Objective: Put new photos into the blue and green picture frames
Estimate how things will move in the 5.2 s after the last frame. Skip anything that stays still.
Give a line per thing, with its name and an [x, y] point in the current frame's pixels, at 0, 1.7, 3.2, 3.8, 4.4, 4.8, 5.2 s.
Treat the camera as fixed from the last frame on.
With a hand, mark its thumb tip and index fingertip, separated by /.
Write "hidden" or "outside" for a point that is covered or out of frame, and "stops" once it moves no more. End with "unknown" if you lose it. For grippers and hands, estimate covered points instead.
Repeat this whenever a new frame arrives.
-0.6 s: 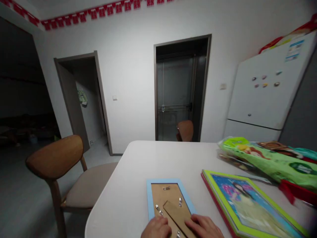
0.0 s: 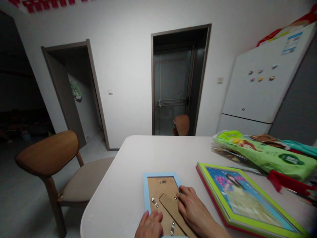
light blue picture frame: [165, 204] [161, 205] [214, 196] [262, 198] [172, 160] [163, 156] [163, 156]
green picture frame: [240, 197] [240, 197] [240, 197] [216, 200] [172, 178] [162, 160] [162, 160]
red picture frame: [214, 202] [214, 202] [214, 202] outside [174, 182] [163, 176] [163, 176]
brown backing board of the blue frame: [165, 205] [161, 207] [176, 195] hidden hidden hidden hidden
left hand: [158, 229]/[164, 226] [158, 237]/[162, 231] [195, 218]/[175, 184] [233, 225]/[223, 196] [161, 174]/[158, 167] [148, 160]/[146, 159] [177, 157]/[159, 130]
right hand: [179, 199]/[175, 201] [164, 181]/[162, 186] [210, 197]/[199, 185] [273, 192]/[262, 186] [184, 165]/[182, 164] [179, 154]/[180, 150] [176, 159]/[181, 129]

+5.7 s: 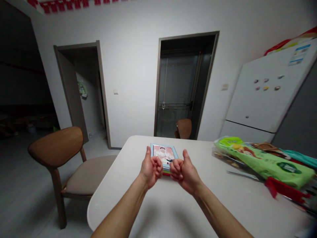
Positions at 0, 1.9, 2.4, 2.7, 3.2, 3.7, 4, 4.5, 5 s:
light blue picture frame: [165, 157] [166, 204] [167, 206] [168, 206] [167, 203] [166, 205] [166, 205] [167, 206] [171, 209]
brown backing board of the blue frame: hidden [166, 204] [166, 207] [167, 205] [165, 203] [164, 207] [164, 207] [167, 208] [135, 204]
left hand: [148, 146]/[158, 164] [166, 229]/[165, 210] [148, 220]/[146, 197] [147, 218]/[146, 197] [146, 219]/[146, 197] [146, 220]/[145, 196] [146, 219]/[145, 196] [153, 214]/[148, 198] [125, 193]/[125, 199]
right hand: [183, 149]/[181, 169] [187, 161]/[183, 154] [174, 204]/[167, 201] [154, 208]/[153, 210] [166, 225]/[158, 216] [164, 190]/[162, 189] [163, 187]/[158, 185] [176, 219]/[169, 204] [184, 204]/[183, 192]

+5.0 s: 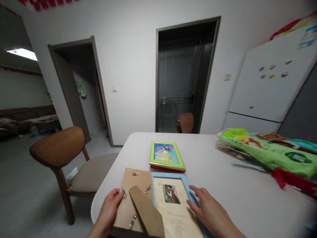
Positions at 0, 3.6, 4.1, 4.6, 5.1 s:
light blue picture frame: [174, 204] [183, 196] [183, 196] [181, 200] [178, 200]
brown backing board of the blue frame: [137, 202] [128, 198] [175, 203] [180, 201] [178, 202]
right hand: [188, 199]/[186, 187] [134, 220]/[131, 211] unknown

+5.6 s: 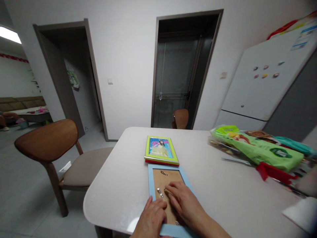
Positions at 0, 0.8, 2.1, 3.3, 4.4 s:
light blue picture frame: [171, 196] [171, 194] hidden [223, 185] [223, 185]
green picture frame: [161, 149] [161, 149] [161, 149] [160, 148] [167, 199]
left hand: outside/[168, 225] outside/[167, 226] [213, 233]/[185, 185] [159, 167]/[155, 166] [195, 237]/[195, 230]
right hand: [172, 193]/[165, 190] [187, 233]/[173, 228] unknown

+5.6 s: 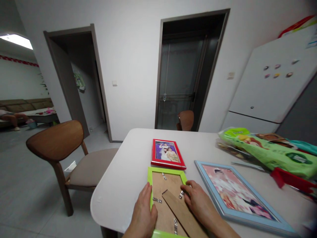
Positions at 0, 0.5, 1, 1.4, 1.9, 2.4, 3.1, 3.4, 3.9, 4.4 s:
green picture frame: [172, 201] [172, 198] [171, 199] [172, 203] [172, 198] [177, 197] [180, 197] stops
tan backing board of the green frame: [171, 201] [170, 198] [169, 201] [171, 201] [170, 197] [145, 193] [126, 194] stops
photo of a woman in a pale gown: hidden hidden hidden hidden hidden [175, 197] [176, 195] [152, 192] [153, 199] [150, 193]
left hand: [152, 205]/[151, 185] [151, 208]/[151, 187] [153, 206]/[152, 185] [153, 207]/[152, 184] [156, 201]/[151, 184] [135, 184]/[137, 186] [196, 233]/[192, 199] [144, 198]/[143, 179] [132, 214]/[136, 196] unknown
right hand: [186, 193]/[179, 188] [159, 190]/[158, 191] [165, 177]/[161, 176] [180, 226]/[172, 223] [179, 208]/[170, 195] [187, 193]/[185, 181] [194, 190]/[195, 173] [200, 194]/[198, 179] [195, 196]/[192, 186] [161, 183]/[157, 181]

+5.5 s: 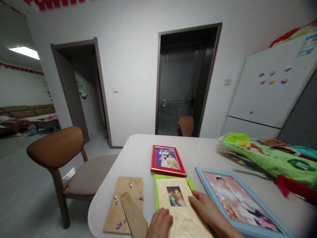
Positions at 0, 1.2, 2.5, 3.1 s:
tan backing board of the green frame: [126, 204] [126, 204] [135, 205] [181, 208]
left hand: outside/[174, 217] outside/[174, 221] outside/[128, 213] outside/[178, 227]
right hand: [189, 196]/[179, 191] [192, 196]/[184, 192] [154, 233]/[146, 206] [202, 235]/[193, 220]

